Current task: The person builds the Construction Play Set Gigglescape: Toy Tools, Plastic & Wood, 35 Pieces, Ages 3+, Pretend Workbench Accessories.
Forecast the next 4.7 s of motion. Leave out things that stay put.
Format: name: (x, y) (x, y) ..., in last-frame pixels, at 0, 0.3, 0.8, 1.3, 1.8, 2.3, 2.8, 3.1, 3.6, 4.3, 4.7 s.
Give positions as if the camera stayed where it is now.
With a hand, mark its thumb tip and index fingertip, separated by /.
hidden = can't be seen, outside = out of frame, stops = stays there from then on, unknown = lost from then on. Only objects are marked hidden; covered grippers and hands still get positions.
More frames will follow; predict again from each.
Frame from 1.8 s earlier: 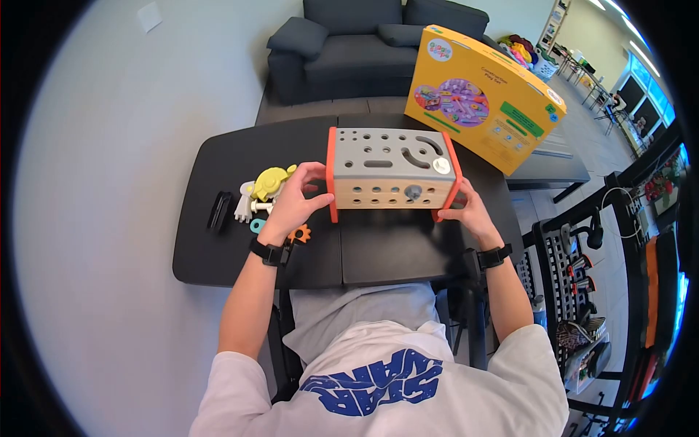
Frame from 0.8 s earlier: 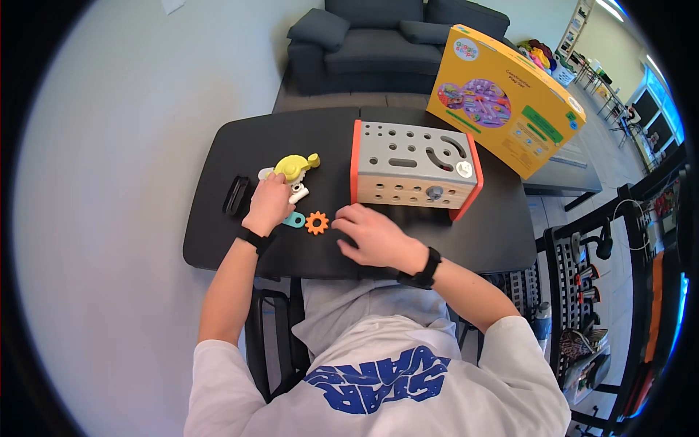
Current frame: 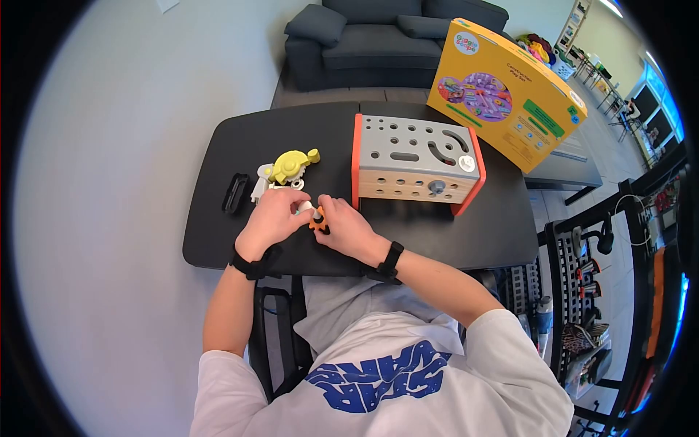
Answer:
orange gear: (318, 220) (321, 216) (356, 230) (370, 233) (377, 225) (395, 209) (404, 200) (408, 198) (406, 192) stops
white toy bolt: (308, 209) (322, 217) (354, 232) (365, 228) (374, 223) (395, 203) (401, 203) stops
left hand: (309, 210)/(306, 200) (319, 209)/(312, 193) (353, 211)/(351, 205) (364, 226)/(366, 217) (372, 220)/(372, 210) (393, 217)/(388, 200) (404, 203)/(420, 160) (406, 204)/(422, 163) (403, 200)/(415, 166) (278, 169)/(277, 158) (271, 174)/(276, 158)
right hand: (319, 230)/(320, 202) (321, 230)/(324, 205) (362, 222)/(366, 203) (372, 232)/(380, 218) (380, 237)/(379, 211) (396, 219)/(399, 198) (404, 205)/(406, 189) (406, 204)/(408, 187) (414, 199)/(411, 183) (407, 188)/(418, 162) (407, 190)/(418, 166)

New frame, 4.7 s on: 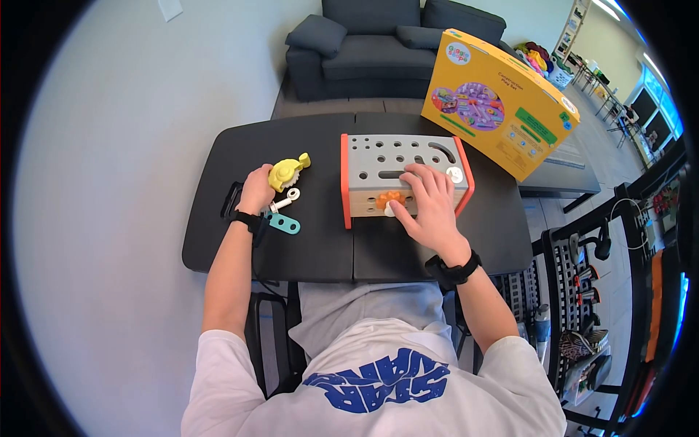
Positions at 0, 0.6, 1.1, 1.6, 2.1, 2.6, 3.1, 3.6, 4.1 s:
wooden toy workbench: (405, 177) (402, 185) (404, 187) stops
orange gear: (391, 201) (394, 212) (396, 215) (396, 214) (395, 215) (397, 215) (404, 213) stops
white toy bolt: (390, 209) (395, 221) (396, 224) (396, 224) (396, 224) (399, 224) (407, 219) (407, 227) hidden
yellow toy circular saw: (284, 174) (302, 130) (346, 128) (368, 147) (364, 150) (368, 153) (377, 152) (379, 152) (370, 138)
white toy bolt: (280, 204) (280, 204) (280, 204) (280, 204) (280, 204) (280, 204) (294, 200) (320, 188) (327, 188)
left hand: (268, 183)/(273, 167) (293, 142)/(287, 123) (341, 130)/(339, 102) (371, 150)/(363, 111) (366, 152)/(357, 115) (286, 194)/(278, 183) (304, 201)/(298, 193) (330, 188)/(325, 180) (336, 192)/(334, 174)
right hand: (396, 199)/(407, 175) (396, 207)/(407, 184) (397, 210)/(407, 185) (397, 209)/(407, 186) (397, 208)/(407, 185) (399, 210)/(408, 187) (407, 222)/(410, 185) (411, 220)/(380, 204) (410, 220)/(375, 208)

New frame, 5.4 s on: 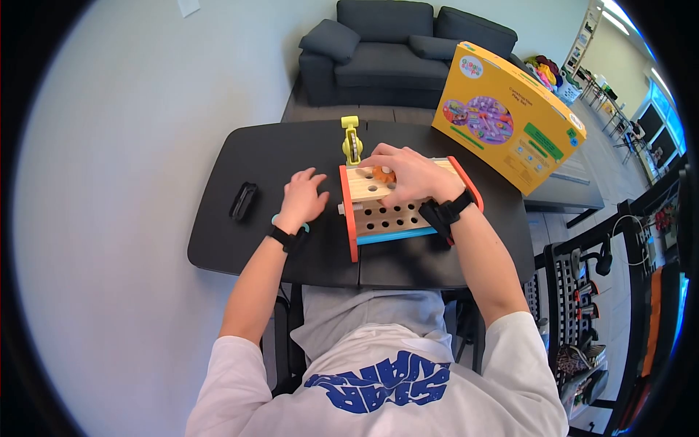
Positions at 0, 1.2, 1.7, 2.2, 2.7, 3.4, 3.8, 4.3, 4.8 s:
white toy nut: hidden (314, 181) (356, 178) (376, 192) (383, 218) hidden hidden hidden hidden
left hand: (326, 194)/(325, 177) (315, 179)/(315, 171) (359, 185)/(350, 179) (375, 205)/(367, 193) (332, 184)/(331, 182) (339, 203)/(340, 203) (338, 207)/(339, 205) (340, 205)/(338, 209) (339, 203)/(338, 201)
right hand: (386, 201)/(365, 163) (369, 201)/(365, 171) (365, 194)/(358, 171) (381, 193)/(371, 181) (384, 222)/(386, 216) (369, 211)/(368, 205) (366, 210)/(364, 202) (364, 208)/(362, 199) (368, 215)/(363, 204)

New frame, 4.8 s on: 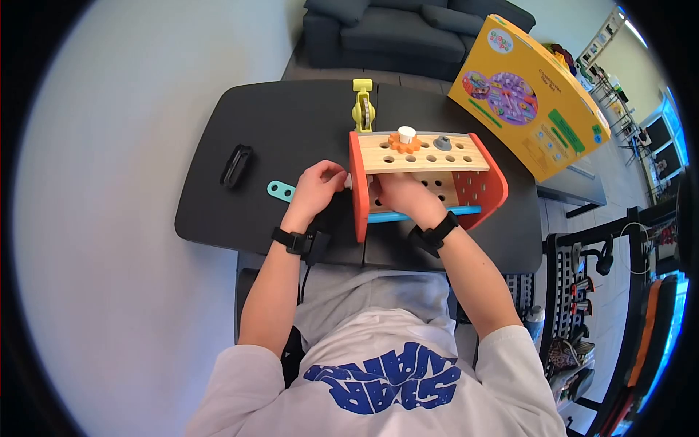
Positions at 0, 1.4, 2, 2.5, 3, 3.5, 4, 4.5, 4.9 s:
left hand: (345, 171)/(344, 169) (346, 174)/(347, 177) (346, 177)/(347, 179) (344, 176)/(344, 174) (344, 174)/(343, 169) (347, 178)/(346, 175) (349, 180)/(347, 171) (345, 175)/(343, 168) (349, 144)/(352, 149)
right hand: (377, 186)/(372, 174) (373, 181)/(367, 171) (373, 181)/(370, 170) (371, 183)/(369, 172) (369, 180)/(368, 169) (371, 181)/(371, 174) (366, 177)/(366, 177) (381, 196)/(380, 185) (509, 150)/(508, 141)

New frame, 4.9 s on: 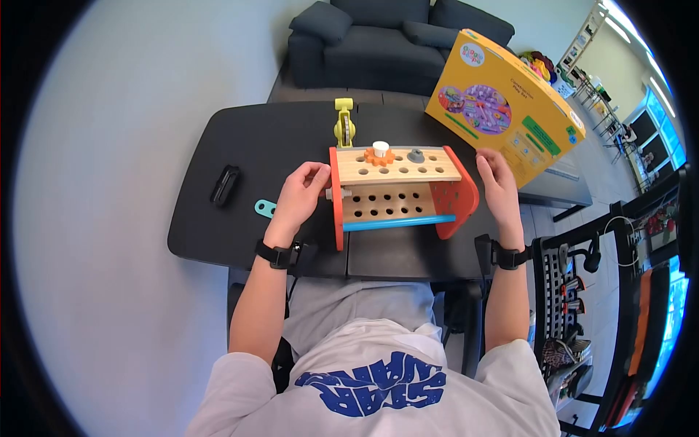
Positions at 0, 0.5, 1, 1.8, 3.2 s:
wooden toy workbench: (401, 192) (401, 191) (401, 185) (394, 170) (394, 169)
orange gear: (379, 156) (379, 156) (379, 155) (375, 192) (377, 192)
white toy bolt: (380, 149) (380, 148) (381, 147) (375, 200) (377, 201)
white toy bolt: (334, 193) (335, 194) (332, 173) (326, 141) hidden
teal three-hole strip: (265, 208) (265, 208) (265, 208) (265, 208) (334, 168)
left hand: (328, 162)/(332, 167) (335, 155)/(336, 169) (335, 161)/(334, 162) (330, 197)/(327, 168) (317, 177)/(330, 155)
right hand: (479, 158)/(479, 150) (467, 159)/(445, 164) (467, 164)/(448, 165) (442, 212)/(439, 175) (437, 207)/(441, 177)

